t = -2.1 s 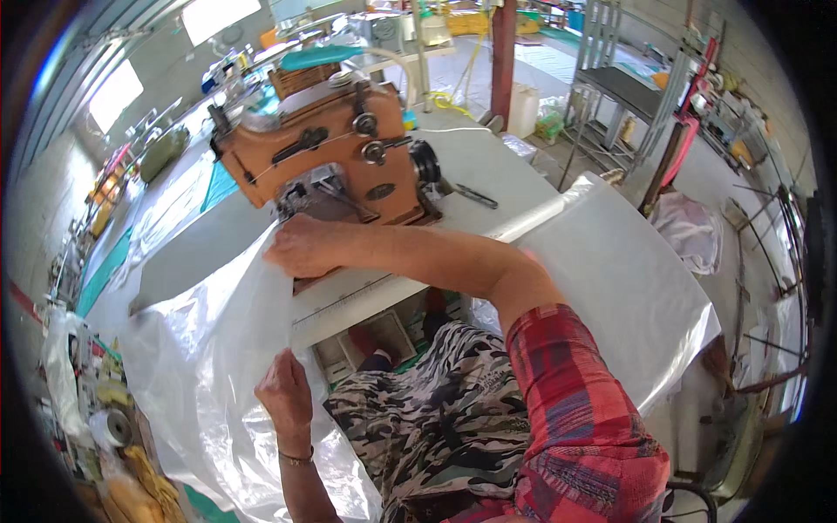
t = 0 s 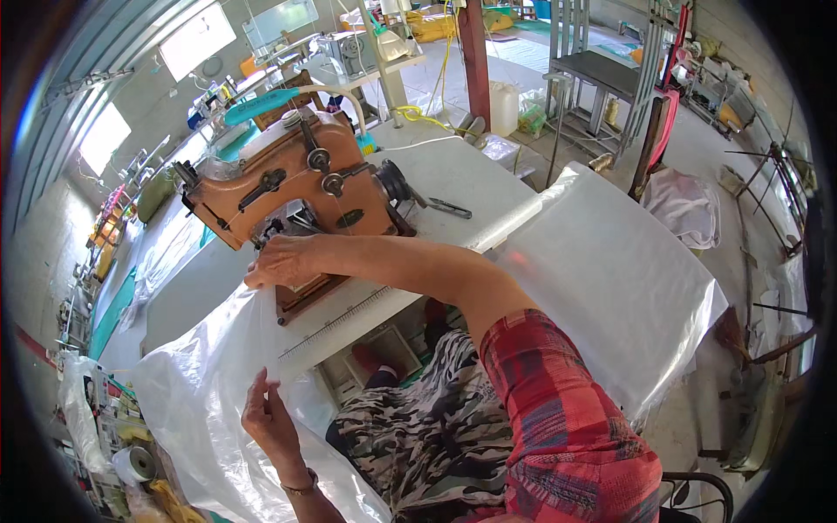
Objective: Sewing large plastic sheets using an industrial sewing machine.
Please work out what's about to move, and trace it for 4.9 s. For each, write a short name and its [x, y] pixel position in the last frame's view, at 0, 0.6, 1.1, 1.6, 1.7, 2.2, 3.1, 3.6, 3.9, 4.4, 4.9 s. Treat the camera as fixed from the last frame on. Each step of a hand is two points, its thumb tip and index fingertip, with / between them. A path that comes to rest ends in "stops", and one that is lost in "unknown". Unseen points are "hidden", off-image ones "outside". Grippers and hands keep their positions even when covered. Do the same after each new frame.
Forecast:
large translucent plastic sheet: [216, 392] [216, 399] [216, 397] [215, 397] [215, 397] [216, 390] [230, 406] [242, 414] stops
left hand: [271, 390]/[265, 372] [289, 381]/[277, 364] [289, 375]/[288, 365] [285, 375]/[284, 369] [281, 375]/[280, 373] [274, 385]/[272, 364] [290, 364]/[289, 349] [317, 356]/[313, 341] stops
right hand: [272, 281]/[263, 281] [267, 283]/[268, 283] [276, 289]/[271, 288] [279, 287]/[276, 289] [280, 287]/[277, 289] [275, 289]/[272, 288] [270, 291]/[270, 290] [280, 277]/[277, 267] [284, 278]/[279, 264] [276, 283]/[270, 268] [228, 235]/[226, 213]

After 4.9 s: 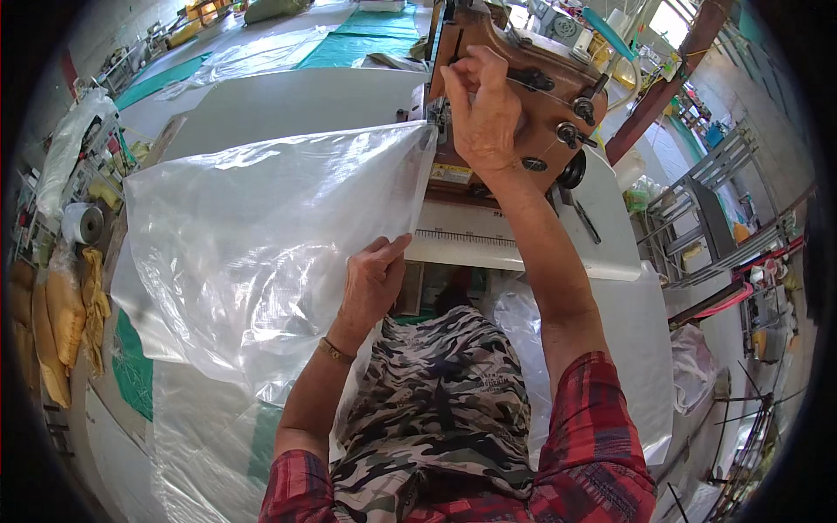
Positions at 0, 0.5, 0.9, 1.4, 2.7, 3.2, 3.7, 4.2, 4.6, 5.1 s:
large translucent plastic sheet: [268, 248] [279, 242] [277, 252] [299, 231] [275, 271] [281, 269] [301, 294] [287, 308] [288, 305] [272, 297]
left hand: [399, 256]/[409, 237] [398, 256]/[408, 240] [412, 259]/[420, 238] [413, 231]/[421, 213] [351, 359]/[355, 352] [359, 354]/[363, 340] [388, 365]/[389, 361] [396, 378]/[392, 376] [385, 375]/[381, 370] [348, 383]/[361, 366]
right hand: [443, 75]/[466, 57] outside [423, 183]/[432, 189] [419, 184]/[415, 196] [374, 349]/[373, 347] [361, 330]/[362, 331] [422, 383]/[420, 389] [393, 414]/[406, 413] [381, 423]/[385, 417] [251, 305]/[225, 296]

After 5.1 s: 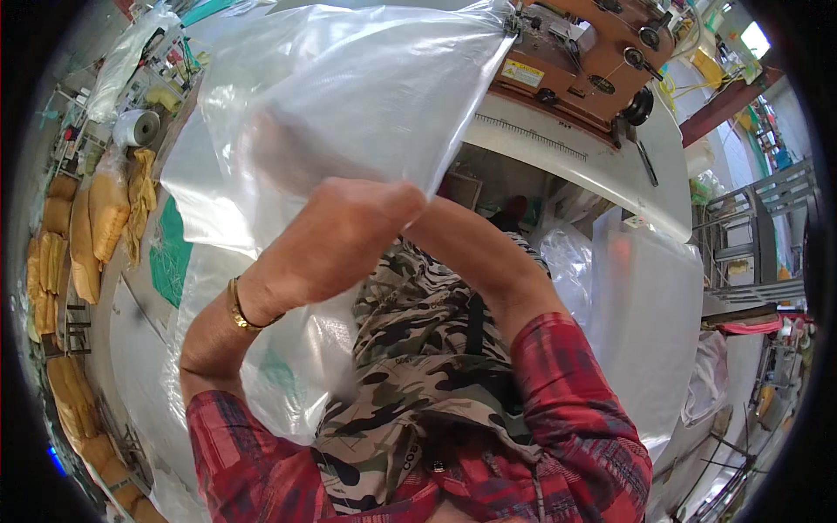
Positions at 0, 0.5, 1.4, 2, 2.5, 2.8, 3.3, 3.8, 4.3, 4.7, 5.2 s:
large translucent plastic sheet: [333, 131] [327, 153] [327, 180] [323, 167] [327, 155] [334, 138] [345, 130] [364, 115] [372, 91] [364, 87] [355, 107]
left hand: [389, 221]/[407, 203] [405, 235]/[409, 223] [415, 223]/[407, 205] [400, 218]/[409, 192] [420, 206]/[424, 191] [408, 199]/[414, 181] [394, 206]/[399, 189] [439, 229]/[454, 212] [467, 145]/[472, 140] [498, 77]/[495, 74] [396, 114]/[404, 90]
right hand: [309, 146]/[285, 139] [438, 202]/[444, 200] [431, 199]/[432, 186] [426, 184]/[437, 173] [446, 158]/[465, 137] [456, 132]/[472, 115] [481, 91]/[491, 71] [485, 88]/[496, 74] [487, 85]/[496, 72] [503, 73]/[504, 62] [429, 199]/[446, 173]

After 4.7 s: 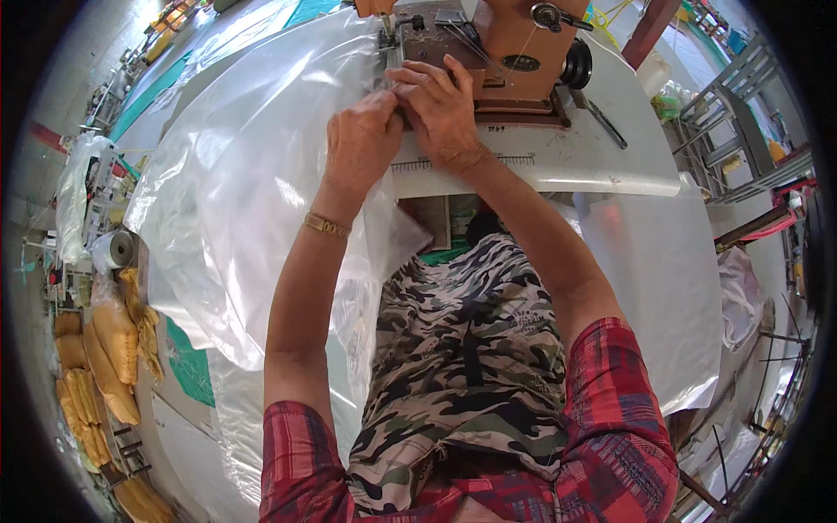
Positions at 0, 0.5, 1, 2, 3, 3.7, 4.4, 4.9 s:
large translucent plastic sheet: [262, 196] [267, 213] [273, 215] [268, 259] [272, 255] [260, 181] [250, 256] [277, 272]
left hand: [395, 112]/[391, 109] [311, 198]/[307, 171] [308, 185]/[309, 166] [401, 297]/[407, 260] [374, 304]/[375, 293] [263, 272]/[274, 266] [358, 309]/[360, 294] [389, 300]/[389, 298]
right hand: [401, 103]/[396, 90] [377, 275]/[385, 238] [383, 261]/[400, 239] [420, 317]/[413, 316] [387, 354]/[392, 350] [281, 225]/[305, 203] [355, 272]/[349, 257] [406, 294]/[405, 285]

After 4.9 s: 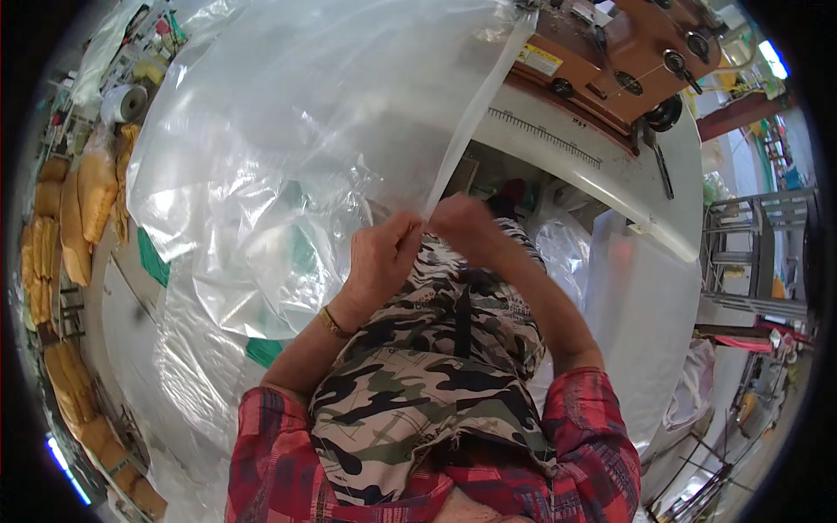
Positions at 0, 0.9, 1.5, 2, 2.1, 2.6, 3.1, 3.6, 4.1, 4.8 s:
large translucent plastic sheet: [307, 157] [301, 180] [293, 191] [300, 158] [311, 149] [335, 92] [329, 74] [331, 77] [313, 76] [316, 74]
left hand: [415, 229]/[415, 228] [431, 233]/[426, 204] [412, 228]/[423, 198] [415, 229]/[429, 210] [424, 232]/[438, 208] [438, 197]/[449, 186] [488, 85]/[487, 84] [476, 114]/[487, 93] [488, 65]/[502, 51] [497, 52]/[504, 43]
right hand: [427, 232]/[428, 223] [448, 223]/[437, 218] [444, 182]/[442, 171] [475, 111]/[481, 96] [483, 94]/[486, 75] [489, 79]/[496, 71] [504, 65]/[504, 40] [519, 65]/[520, 34] [517, 66]/[518, 30] [508, 60]/[517, 28]

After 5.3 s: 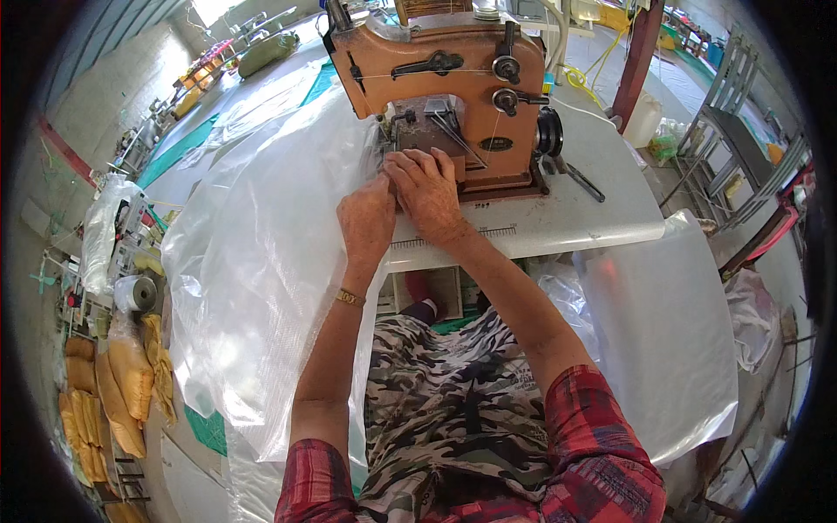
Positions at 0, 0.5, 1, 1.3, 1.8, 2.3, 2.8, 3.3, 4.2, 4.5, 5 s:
large translucent plastic sheet: [268, 275] [273, 273] [269, 275] [268, 275] [266, 279] [277, 268] [279, 267] [280, 293] [277, 307] [270, 300] [291, 313]
left hand: [386, 192]/[385, 185] [387, 191]/[384, 188] [384, 186]/[382, 183] [385, 187]/[382, 184] [245, 203]/[226, 198] [296, 223]/[284, 232] [289, 222]/[282, 234] [242, 302]/[238, 313] [329, 348]/[321, 326] [289, 316]/[276, 298] [335, 321]/[330, 314]
right hand: [400, 190]/[390, 164] [397, 189]/[388, 165] [397, 187]/[389, 161] [397, 187]/[388, 160] [382, 180]/[369, 158] [335, 8]/[350, 1] outside [339, 68]/[336, 55] [347, 358]/[364, 355] [353, 392]/[355, 396] [432, 421]/[424, 428]

